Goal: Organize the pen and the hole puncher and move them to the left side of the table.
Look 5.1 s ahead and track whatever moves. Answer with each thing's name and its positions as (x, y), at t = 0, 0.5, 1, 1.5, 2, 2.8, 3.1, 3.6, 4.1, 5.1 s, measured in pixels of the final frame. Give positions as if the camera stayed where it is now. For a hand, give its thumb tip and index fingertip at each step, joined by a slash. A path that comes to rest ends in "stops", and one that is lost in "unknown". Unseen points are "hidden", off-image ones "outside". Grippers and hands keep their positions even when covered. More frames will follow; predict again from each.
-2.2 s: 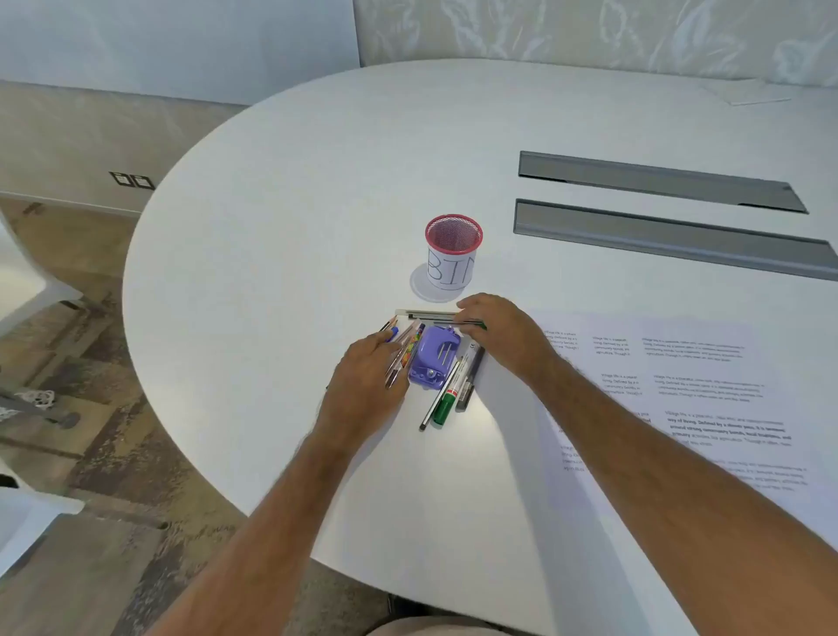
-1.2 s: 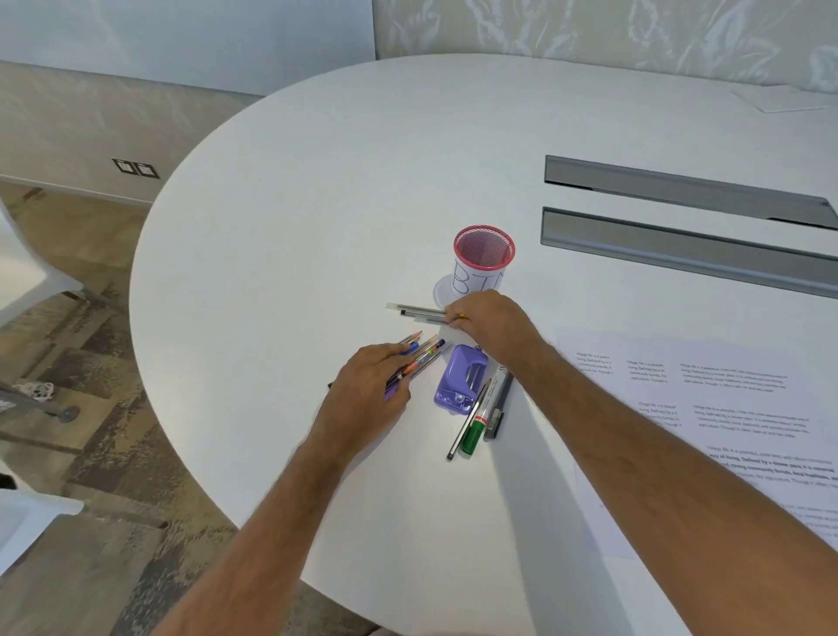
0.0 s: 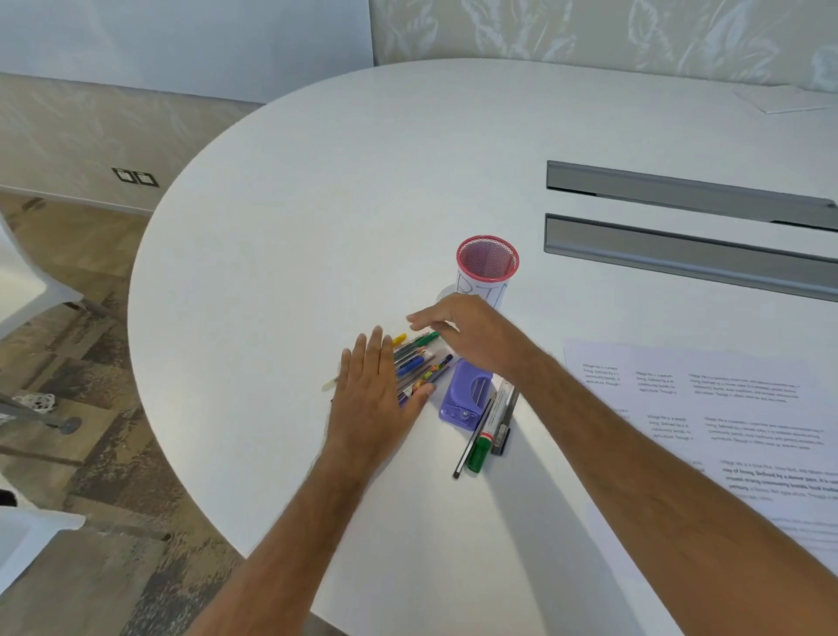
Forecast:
yellow and green capped pens: (397, 349) (395, 341) (372, 341) stops
bunch of blue, orange and purple pens: (410, 372) (413, 364) (390, 366) stops
green marker and black pens: (490, 426) (490, 426) (490, 426) (493, 427) (485, 440) (415, 462) (377, 454) (377, 414) (403, 385) (385, 350)
left hand: (426, 382)/(384, 338) (419, 370)/(376, 328) (400, 357)/(361, 316) (478, 427)/(467, 415) (487, 464)/(476, 443) (396, 480)/(404, 454) (355, 468)/(361, 442) (360, 433)/(358, 412) (386, 405)/(392, 380) (386, 347)/(340, 316)
right hand: (438, 322)/(414, 319) (512, 355)/(496, 342) (520, 392)/(508, 377) (536, 402)/(505, 381) (513, 426)/(497, 401) (457, 453)/(441, 440) (418, 442)/(400, 426) (432, 411)/(404, 374) (437, 405)/(418, 380) (479, 387)/(480, 356)

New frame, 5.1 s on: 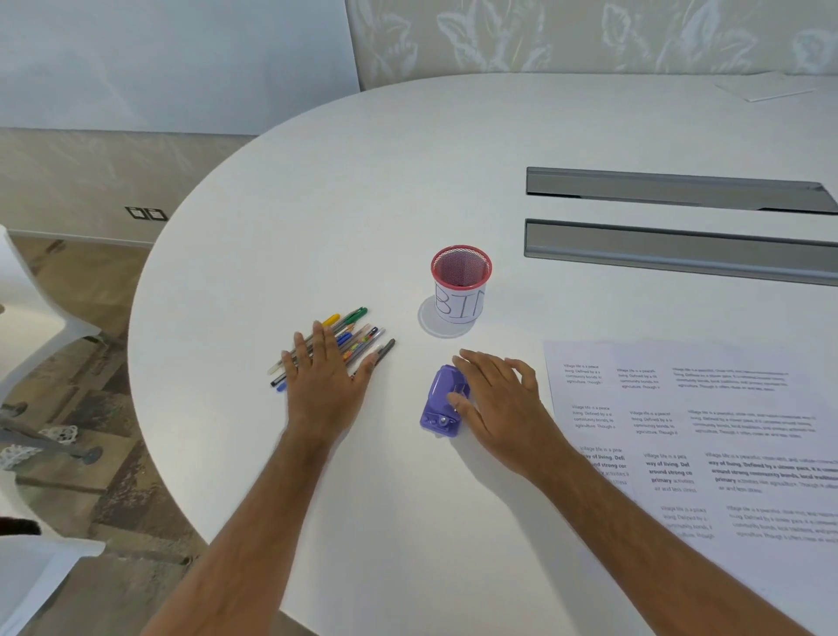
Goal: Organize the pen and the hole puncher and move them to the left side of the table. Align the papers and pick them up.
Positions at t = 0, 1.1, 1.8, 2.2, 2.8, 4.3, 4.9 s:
green marker and black pens: (367, 362) (343, 378) stops
stack of printed papers: (694, 449) (694, 449) (676, 454) (668, 454) (646, 453) (645, 448) (604, 457)
left hand: (369, 359)/(324, 332) (523, 372)/(476, 323) (616, 412)/(567, 372) (596, 403)/(553, 375) (618, 403)/(579, 375) (647, 402)/(638, 394) (583, 416)/(589, 392)
right hand: (456, 393)/(458, 362) (613, 422)/(631, 368) (758, 449)/(776, 424) (835, 453)/outside (751, 455)/(770, 434) (710, 437)/(723, 428) (684, 432)/(698, 416)

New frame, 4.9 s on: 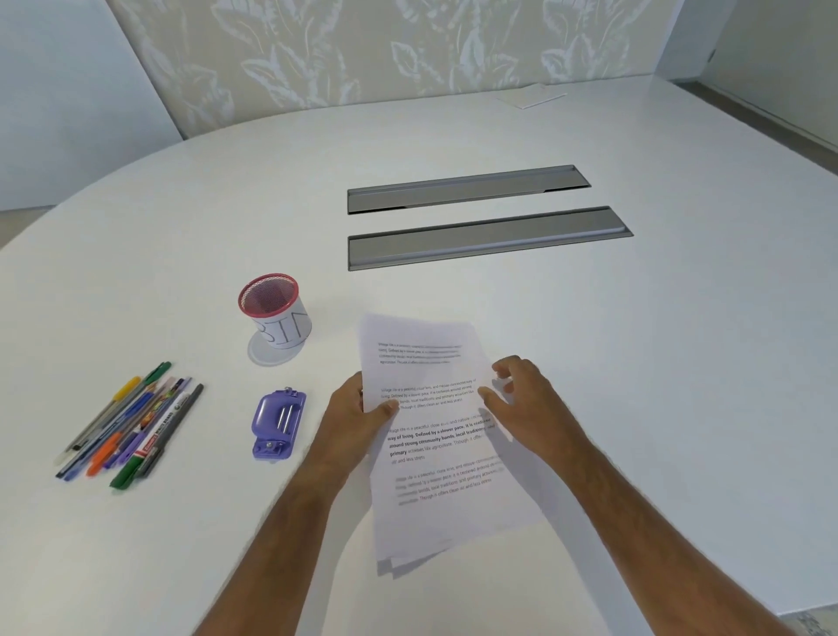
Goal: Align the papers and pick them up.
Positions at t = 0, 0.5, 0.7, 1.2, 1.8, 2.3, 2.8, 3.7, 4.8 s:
stack of printed papers: (439, 430) (413, 393) (406, 321) (417, 323) (421, 310) (430, 319) (402, 300) (418, 340) (426, 319)
left hand: (393, 400)/(395, 377) (364, 374)/(364, 346) (351, 318)/(351, 294) (379, 334)/(378, 313) (377, 331)/(376, 317) (391, 357)/(389, 340) (354, 319)/(261, 265) (345, 333)/(336, 322) (363, 343)/(355, 333)
right hand: (481, 389)/(492, 371) (453, 352)/(446, 331) (451, 296)/(454, 280) (455, 314)/(459, 297) (456, 318)/(461, 304) (463, 337)/(467, 322) (473, 306)/(477, 295) (507, 282)/(573, 223) (481, 327)/(484, 318)

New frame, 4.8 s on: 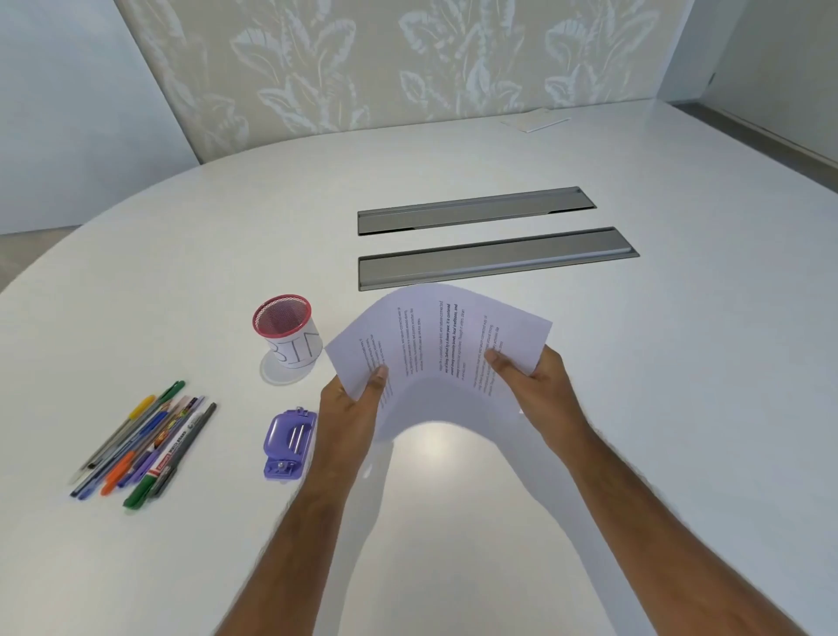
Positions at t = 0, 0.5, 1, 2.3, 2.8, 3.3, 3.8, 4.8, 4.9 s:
stack of printed papers: (436, 341) (436, 344) (428, 331) (424, 345) (428, 337) (430, 332) (420, 310) (427, 284) (443, 296)
left hand: (374, 364)/(366, 354) (377, 372)/(367, 368) (358, 357)/(344, 336) (381, 350)/(380, 335) (392, 344)/(386, 332) (395, 347)/(392, 332) (386, 336)/(375, 326) (382, 333)/(352, 294) (363, 335)/(347, 303)
right hand: (490, 349)/(493, 339) (488, 363)/(490, 349) (512, 327)/(540, 314) (470, 326)/(481, 300) (468, 339)/(476, 311) (471, 346)/(483, 317) (469, 337)/(489, 312) (510, 326)/(519, 304) (523, 321)/(534, 305)

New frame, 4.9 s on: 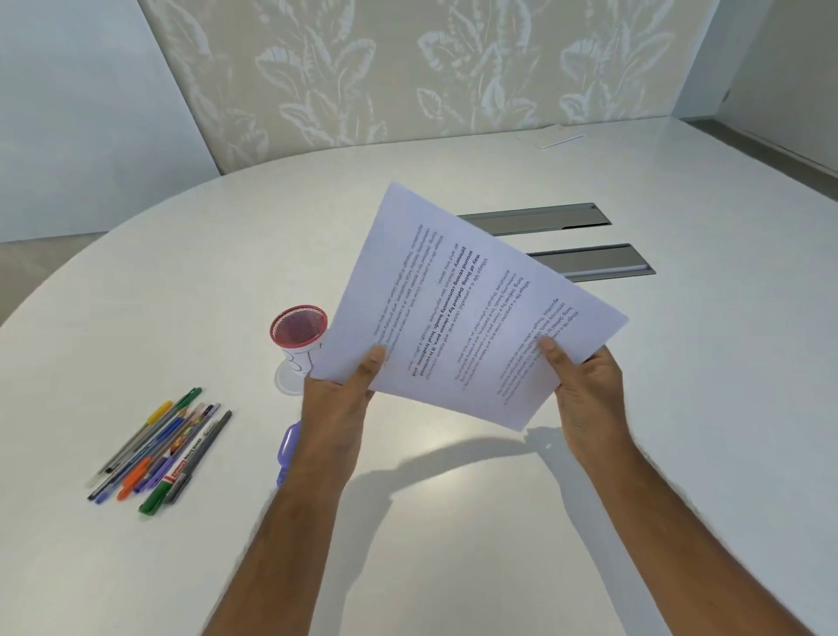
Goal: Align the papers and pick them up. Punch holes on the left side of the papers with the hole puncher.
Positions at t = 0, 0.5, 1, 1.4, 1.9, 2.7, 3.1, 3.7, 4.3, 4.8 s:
stack of printed papers: (461, 312) (476, 328) (464, 357) (457, 361) (435, 372) (410, 358) (442, 388) (414, 437) (401, 438) (398, 439)
left hand: (382, 349)/(366, 317) (383, 362)/(377, 329) (392, 381)/(385, 360) (389, 389)/(380, 371) (376, 396)/(369, 380) (373, 421)/(348, 392) (333, 432)/(338, 414) (287, 444)/(289, 420) (298, 444)/(295, 420) (305, 442)/(303, 421)
right hand: (541, 338)/(552, 322) (559, 329)/(569, 313) (529, 364)/(537, 353) (519, 373)/(526, 361) (523, 346)/(536, 344) (458, 370)/(463, 347) (477, 382)/(478, 365) (448, 419)/(446, 406) (436, 419)/(431, 406) (432, 418)/(429, 407)

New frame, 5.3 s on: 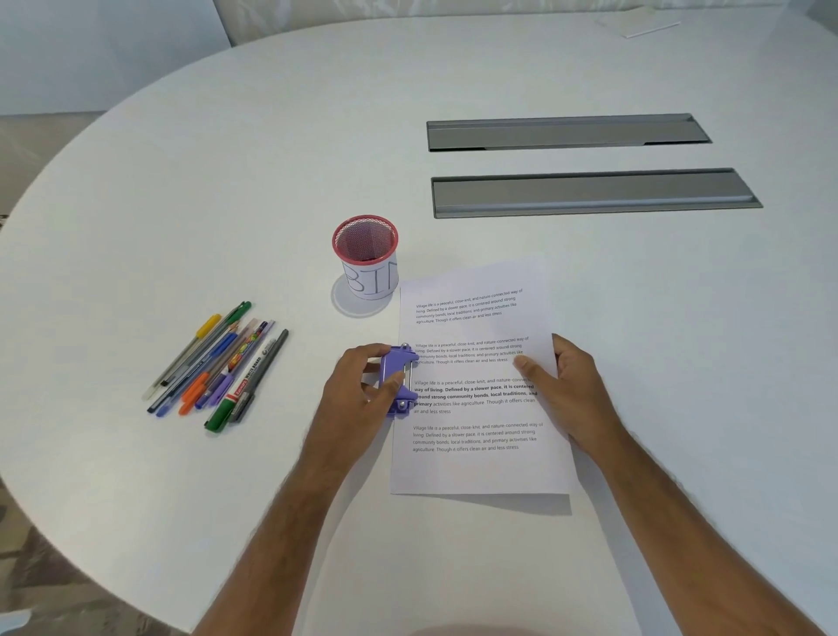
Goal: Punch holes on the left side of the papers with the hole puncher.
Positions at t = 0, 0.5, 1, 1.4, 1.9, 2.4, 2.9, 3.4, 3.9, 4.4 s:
purple hole puncher: (397, 380) (398, 380) (401, 383) (402, 381) (401, 382) (403, 383) (402, 382) (399, 384) (365, 370) (333, 377)
stack of printed papers: (478, 375) (479, 378) (478, 378) (476, 376) (477, 377) (478, 378) (477, 383) (480, 382) (522, 369) (544, 371)
left hand: (392, 372)/(387, 350) (397, 314)/(392, 329) (384, 310)/(386, 326) (373, 324)/(387, 327) (377, 324)/(388, 323) (391, 311)/(393, 318) (385, 328)/(385, 338) (387, 363)/(390, 352) (350, 346)/(349, 336) (320, 355)/(319, 344)
right hand: (518, 356)/(515, 345) (518, 359)/(516, 350) (518, 359)/(515, 346) (518, 358)/(515, 347) (519, 359)/(516, 347) (519, 357)/(518, 352) (520, 358)/(518, 349) (521, 359)/(519, 352) (562, 353)/(559, 342) (586, 356)/(584, 343)

